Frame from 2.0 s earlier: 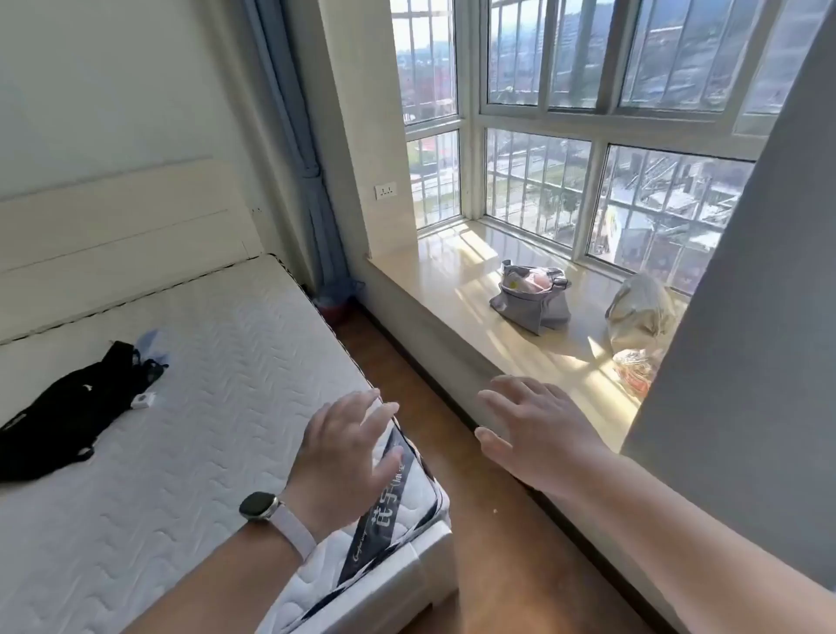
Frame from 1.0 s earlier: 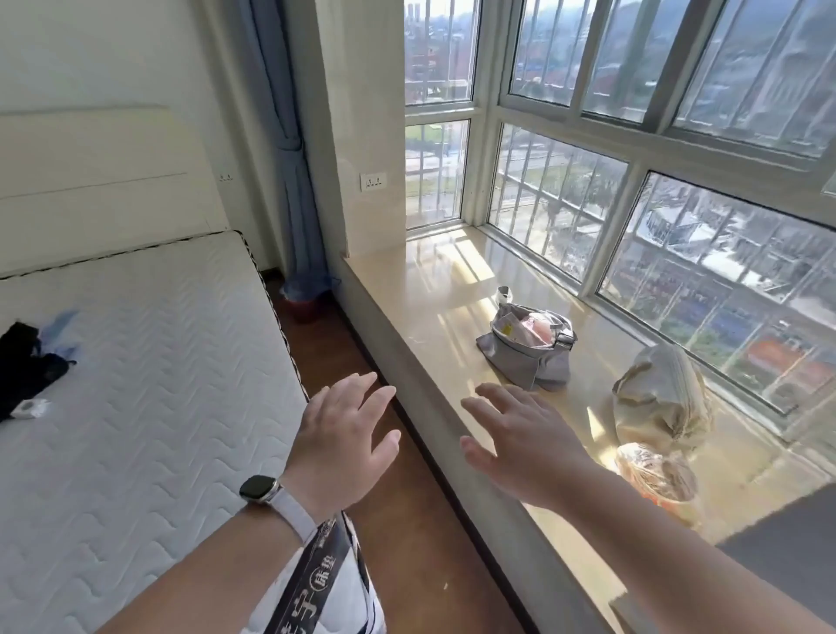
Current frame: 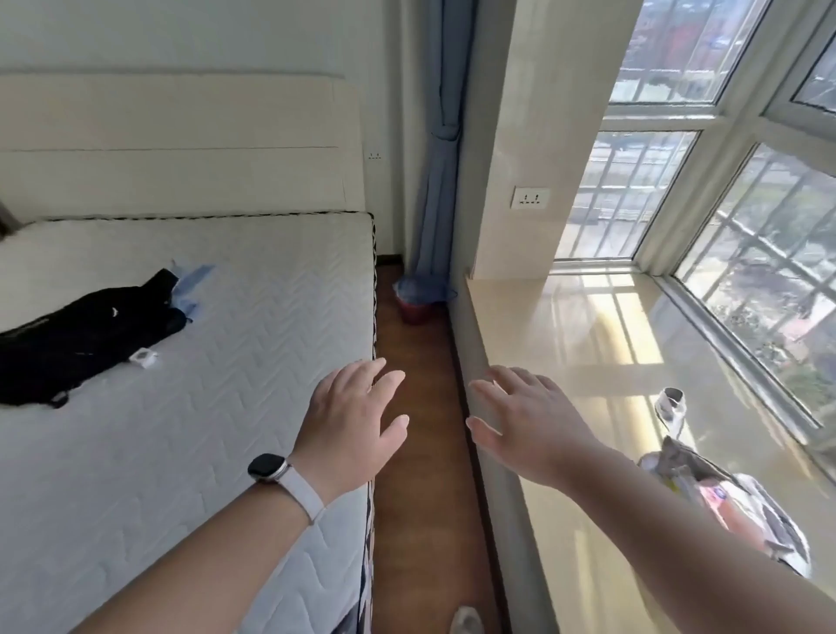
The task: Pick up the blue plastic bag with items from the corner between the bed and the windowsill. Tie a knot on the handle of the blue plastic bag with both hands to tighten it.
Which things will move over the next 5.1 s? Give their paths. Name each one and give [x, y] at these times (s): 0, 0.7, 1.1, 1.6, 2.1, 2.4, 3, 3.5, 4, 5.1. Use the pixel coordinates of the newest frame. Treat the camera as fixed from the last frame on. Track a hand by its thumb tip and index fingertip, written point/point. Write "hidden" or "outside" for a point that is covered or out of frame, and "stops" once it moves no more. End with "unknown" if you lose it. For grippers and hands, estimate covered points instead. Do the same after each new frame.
blue plastic bag with items: [423, 290] [423, 290] [423, 290] [423, 290] [423, 290] [423, 290] [423, 290] [423, 290] [423, 290] [410, 261]
left hand: [400, 417]/[395, 380] [431, 294]/[423, 273] [405, 240]/[399, 230] [390, 202]/[388, 196] [392, 177]/[389, 172] [393, 168]/[390, 163] [393, 176]/[392, 172] [400, 212]/[402, 210] [416, 265]/[418, 264] [421, 261]/[420, 263]
right hand: [471, 416]/[471, 385] [490, 284]/[486, 275] [453, 228]/[452, 227] [431, 198]/[437, 201] [424, 177]/[427, 181] [417, 166]/[418, 169] [416, 176]/[420, 182] [427, 215]/[432, 217] [433, 270]/[438, 268] [420, 256]/[418, 260]

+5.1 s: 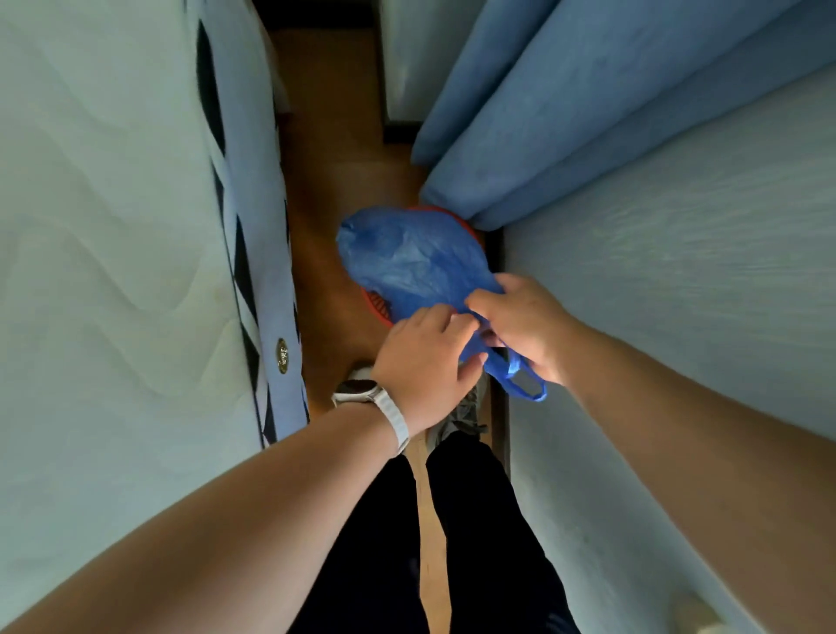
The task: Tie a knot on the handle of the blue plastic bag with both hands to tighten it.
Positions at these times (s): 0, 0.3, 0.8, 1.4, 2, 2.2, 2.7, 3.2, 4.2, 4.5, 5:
blue plastic bag with items: [421, 265] [410, 249] [387, 141] hidden hidden hidden hidden hidden hidden hidden hidden
left hand: [479, 355]/[469, 332] [459, 337]/[466, 327] unknown
right hand: [472, 307]/[464, 312] [472, 294]/[466, 292] unknown

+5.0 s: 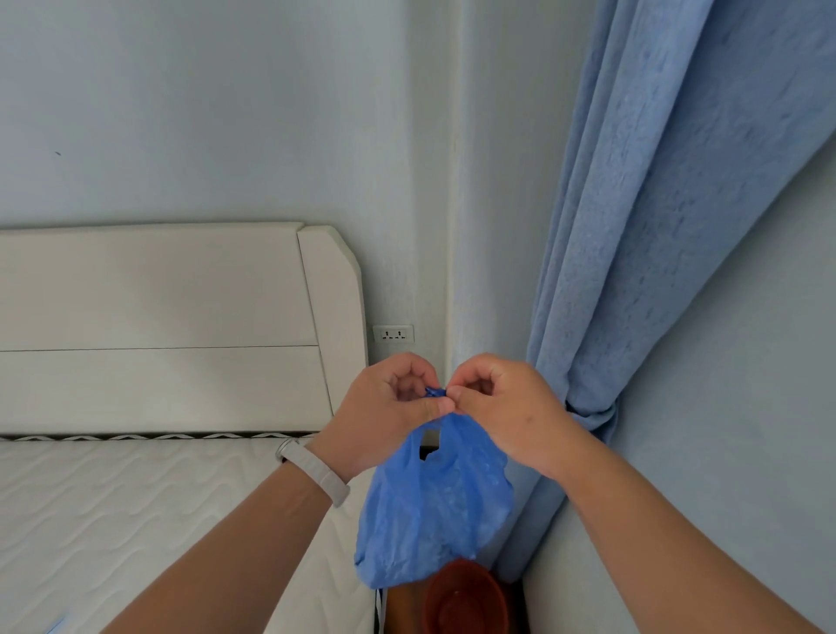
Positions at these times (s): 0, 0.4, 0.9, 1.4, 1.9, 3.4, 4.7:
blue plastic bag with items: [431, 503] [421, 514] [434, 531] [442, 541] [437, 530] [399, 541] [394, 474]
left hand: [450, 402]/[437, 394] [431, 385]/[430, 395] [443, 398]/[437, 410] [445, 413]/[431, 410] [420, 388]/[405, 396] [410, 397]/[403, 403] [311, 416]/[313, 427]
right hand: [449, 389]/[447, 393] [463, 372]/[460, 385] [465, 375]/[460, 390] [449, 385]/[445, 397] [455, 390]/[450, 393] [420, 404]/[417, 408] [527, 383]/[520, 394]

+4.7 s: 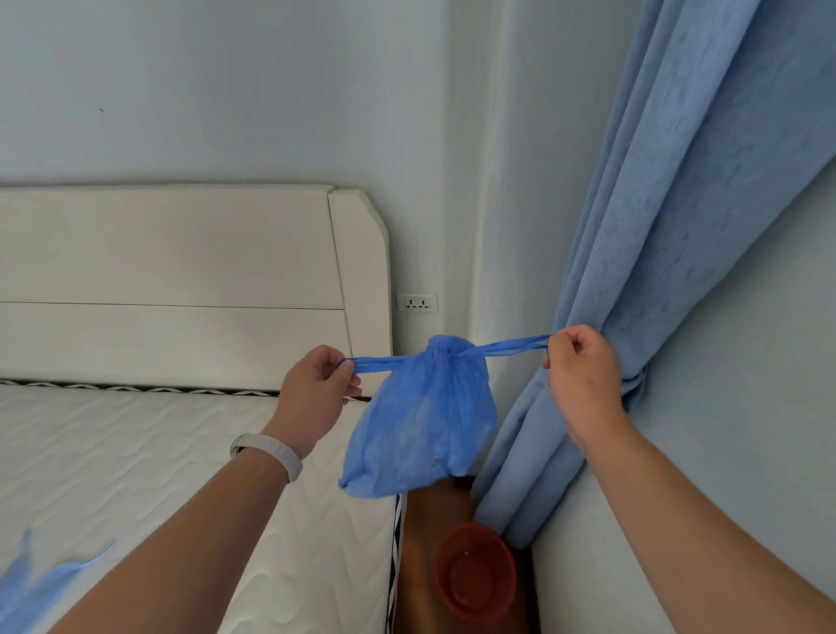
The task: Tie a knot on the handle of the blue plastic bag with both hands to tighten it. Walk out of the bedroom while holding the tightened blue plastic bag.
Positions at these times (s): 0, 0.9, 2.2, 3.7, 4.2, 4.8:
blue plastic bag with items: [422, 421] [473, 454] [434, 518] hidden hidden hidden
left hand: [344, 364]/[346, 374] [468, 329]/[474, 314] [465, 373]/[473, 359] unknown
right hand: [557, 342]/[549, 352] [482, 323]/[479, 327] [453, 466]/[455, 431] unknown

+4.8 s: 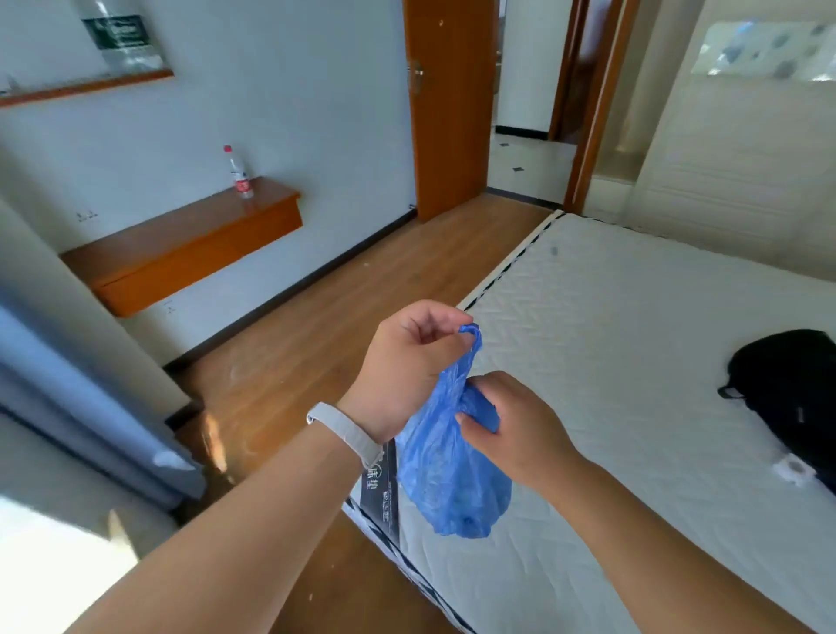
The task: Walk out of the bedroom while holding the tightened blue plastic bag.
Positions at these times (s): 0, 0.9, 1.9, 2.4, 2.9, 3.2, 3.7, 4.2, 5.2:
blue plastic bag with items: [451, 457] [307, 447] [100, 340] [146, 268] [186, 218] [216, 207] [247, 169] [289, 156] [381, 120]
left hand: [466, 339]/[469, 326] [263, 341]/[258, 333] [84, 261]/[78, 254] [137, 216]/[135, 208] [183, 170]/[181, 160] [221, 163]/[222, 158] [257, 131]/[256, 124] [303, 124]/[303, 118] [394, 93]/[395, 88]
right hand: [460, 415]/[461, 392] [292, 409]/[296, 397] [120, 319]/[129, 313] [158, 261]/[163, 258] [197, 212]/[201, 209] [228, 201]/[235, 198] [263, 169]/[271, 164] [302, 153]/[311, 153] [392, 117]/[399, 118]

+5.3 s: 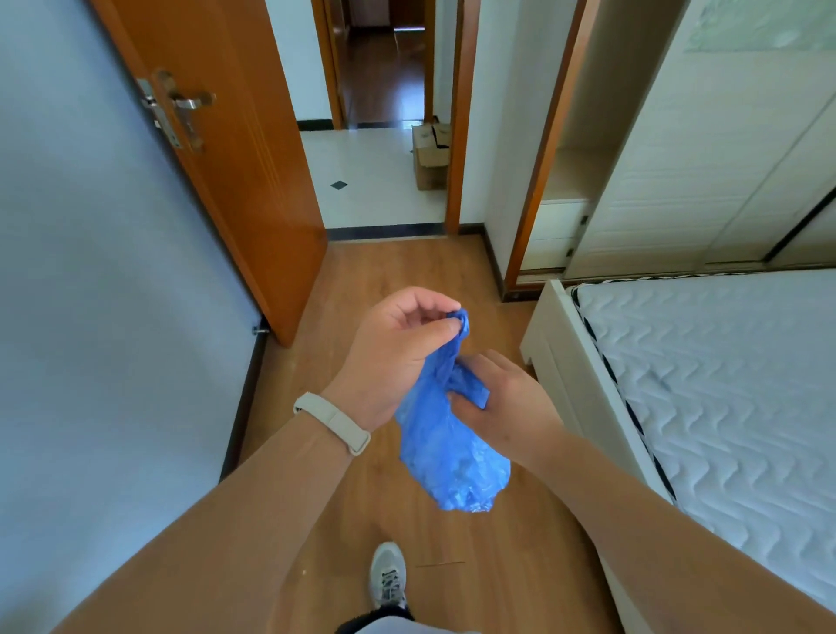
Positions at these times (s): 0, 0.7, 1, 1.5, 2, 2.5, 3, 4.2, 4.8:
blue plastic bag with items: [448, 438] [378, 234] [383, 193] [385, 130] [355, 103] [354, 75] [408, 74] [467, 106] [466, 187]
left hand: [452, 325]/[458, 310] [389, 157]/[391, 147] [389, 129]/[390, 117] [384, 75]/[385, 65] [364, 60]/[364, 50] [368, 38]/[367, 29] [419, 47]/[421, 43] [479, 93]/[482, 88] [476, 180]/[479, 176]
right hand: [453, 393]/[451, 369] [394, 221]/[398, 211] [392, 185]/[394, 178] [388, 126]/[388, 122] [366, 106]/[368, 102] [369, 79]/[374, 76] [416, 79]/[419, 82] [470, 114]/[475, 123] [468, 195]/[475, 197]

